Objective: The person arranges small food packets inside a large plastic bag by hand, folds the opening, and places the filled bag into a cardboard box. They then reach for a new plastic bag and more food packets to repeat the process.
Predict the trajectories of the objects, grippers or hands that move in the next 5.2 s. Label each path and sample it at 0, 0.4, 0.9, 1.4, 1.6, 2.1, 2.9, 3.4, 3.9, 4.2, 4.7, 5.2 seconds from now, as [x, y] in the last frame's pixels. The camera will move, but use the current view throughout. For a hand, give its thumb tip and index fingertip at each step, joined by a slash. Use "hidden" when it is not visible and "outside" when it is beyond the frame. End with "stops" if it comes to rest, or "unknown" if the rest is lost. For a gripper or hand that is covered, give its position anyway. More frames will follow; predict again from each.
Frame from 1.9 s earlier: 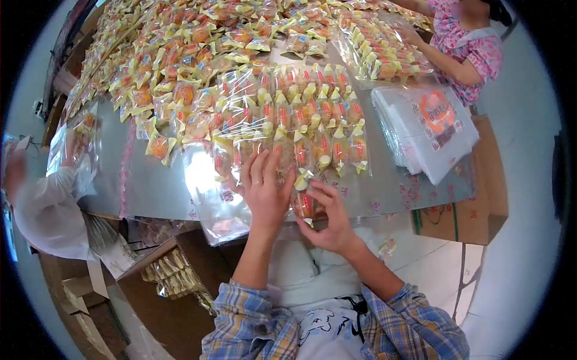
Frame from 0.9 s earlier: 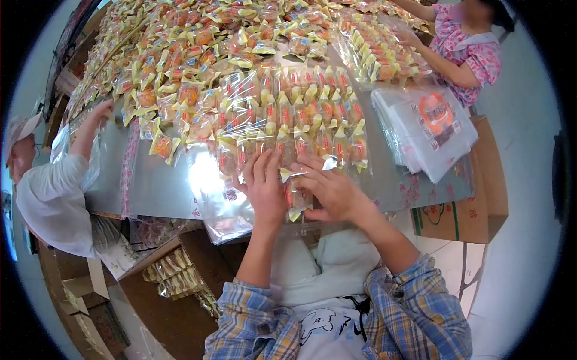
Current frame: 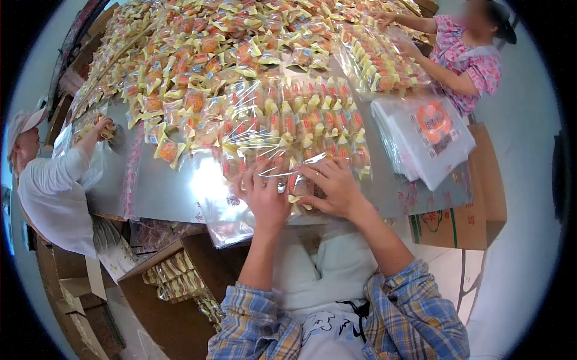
small yellow-edged cake packet: [298, 187] [299, 175] [297, 166] hidden hidden hidden hidden hidden hidden hidden hidden hidden
small yellow-edged cake packet: [168, 150] [168, 150] [168, 150] [168, 150] [168, 150] [168, 150] [168, 150] [168, 150] [164, 175] [208, 232] [318, 204] [313, 196]
left hand: [287, 179]/[278, 161] [290, 177]/[280, 159] [286, 177]/[279, 159] [301, 180]/[298, 157] [307, 185]/[302, 159] [304, 172]/[302, 153] [281, 180]/[279, 163] [287, 182]/[277, 163] [286, 178]/[280, 158] [283, 178]/[279, 157] [286, 178]/[282, 161] [286, 178]/[285, 169]
right hand: [302, 200]/[302, 172] [309, 186]/[296, 171] [305, 175]/[294, 159] [310, 171]/[303, 147] [314, 175]/[306, 150] [317, 168]/[318, 150] [311, 201]/[305, 194] [192, 132]/[186, 109] [172, 172]/[173, 173] [226, 224]/[199, 214] [326, 215]/[316, 191] [312, 211]/[315, 187]

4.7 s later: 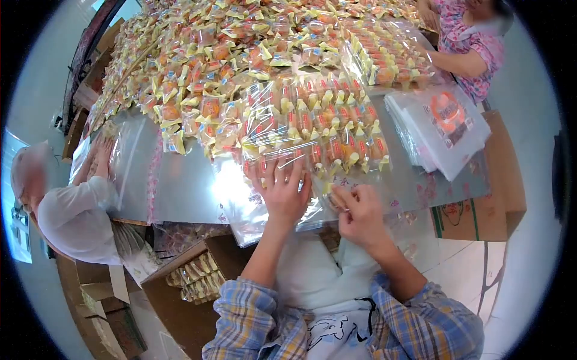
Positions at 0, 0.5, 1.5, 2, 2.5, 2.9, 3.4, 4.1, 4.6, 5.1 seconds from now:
small yellow-edged cake packet: [337, 199] [332, 191] [334, 184] [329, 184] [329, 182] [332, 183] [332, 182] [334, 169] [329, 160] hidden
large clear plastic bag of packets: [312, 135] [316, 135] [318, 132] [314, 135] [317, 130] [320, 129] [325, 127] [316, 132] [315, 129] [313, 128]
left hand: [305, 175]/[300, 159] [305, 175]/[303, 166] [313, 178]/[315, 158] [316, 177]/[314, 156] [312, 179]/[313, 151] [314, 176]/[316, 153] [316, 174]/[319, 152] [317, 169]/[309, 156] [317, 170]/[310, 154] [326, 178]/[326, 154]
right hand: [346, 210]/[335, 186] [331, 206]/[333, 182] [333, 190]/[323, 179] [331, 191]/[326, 176] [331, 190]/[327, 176] [332, 190]/[329, 175] [332, 192]/[329, 177] [333, 176]/[332, 162] [329, 169]/[327, 147] [337, 164]/[334, 152]

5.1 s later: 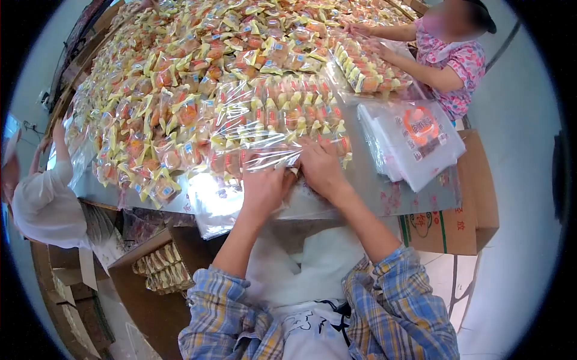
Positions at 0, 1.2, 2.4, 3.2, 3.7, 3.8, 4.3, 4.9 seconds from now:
left hand: [288, 178]/[289, 155] [302, 165]/[301, 140] [284, 156]/[284, 136] [235, 172]/[197, 155] [236, 179]/[233, 179] [234, 180]/[233, 180] [235, 185]/[233, 178] [237, 204]/[225, 184]
right hand: [300, 166]/[298, 153] [317, 165]/[307, 138] [301, 153]/[303, 129] [270, 177]/[268, 145] [254, 166]/[254, 149] [255, 164]/[255, 148] [240, 173]/[238, 153] [257, 187]/[257, 164]

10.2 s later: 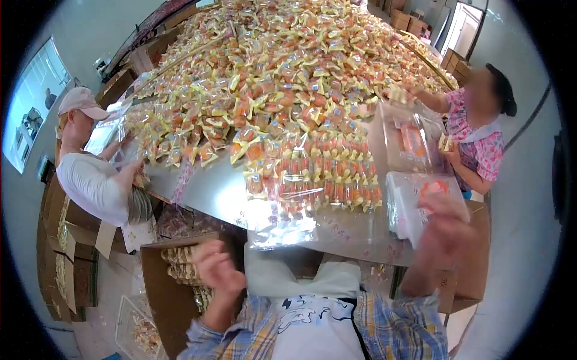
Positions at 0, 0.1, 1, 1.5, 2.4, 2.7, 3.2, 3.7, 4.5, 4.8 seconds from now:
handful of yellow-edged cake packets: hidden hidden hidden hidden hidden hidden hidden hidden [323, 90] [342, 94]
left hand: [229, 263]/[221, 254] [266, 267]/[258, 257] [274, 256]/[259, 241] [268, 253]/[255, 239] [270, 232]/[260, 226] [266, 241]/[258, 235] [270, 248]/[256, 238] [268, 256]/[252, 246] [261, 242]/[243, 234] [263, 247]/[245, 237]
right hand: [420, 228]/[438, 217] [360, 217]/[371, 199] [238, 155]/[247, 129] [238, 129]/[241, 97] [261, 101]/[257, 83] [295, 115]/[311, 92] [303, 116]/[305, 90] [307, 112]/[303, 91] [319, 99]/[320, 86] [335, 102]/[342, 87]

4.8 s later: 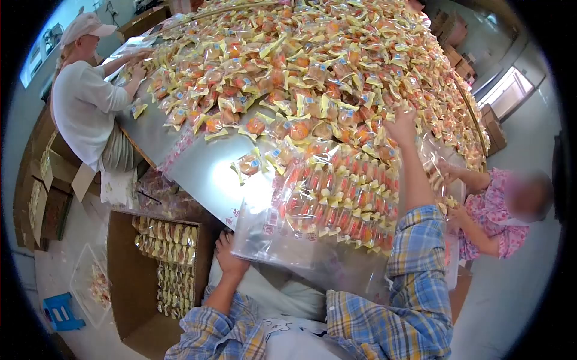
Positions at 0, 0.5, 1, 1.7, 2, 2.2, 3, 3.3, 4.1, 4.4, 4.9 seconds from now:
handful of yellow-edged cake packets: [393, 115] [366, 113] [362, 115] [370, 121] [359, 117] [346, 124] [367, 118] [414, 195] [421, 250] [416, 218] [405, 218]
left hand: [247, 251]/[230, 235] [251, 247]/[234, 229] [248, 240]/[236, 226] [244, 244]/[225, 232] [243, 242]/[227, 229] [243, 242]/[227, 230] [243, 247]/[225, 232] [240, 255]/[231, 244] [304, 271]/[305, 245] [295, 275]/[298, 248] [325, 262]/[339, 246]
right hand: [383, 121]/[396, 108] [345, 129]/[365, 103] [357, 131]/[357, 104] [369, 125]/[371, 110] [355, 119]/[352, 104] [337, 127]/[336, 117] [359, 128]/[366, 116] [406, 208]/[428, 185] [435, 250]/[429, 242] [426, 204]/[422, 199] [411, 193]/[417, 194]

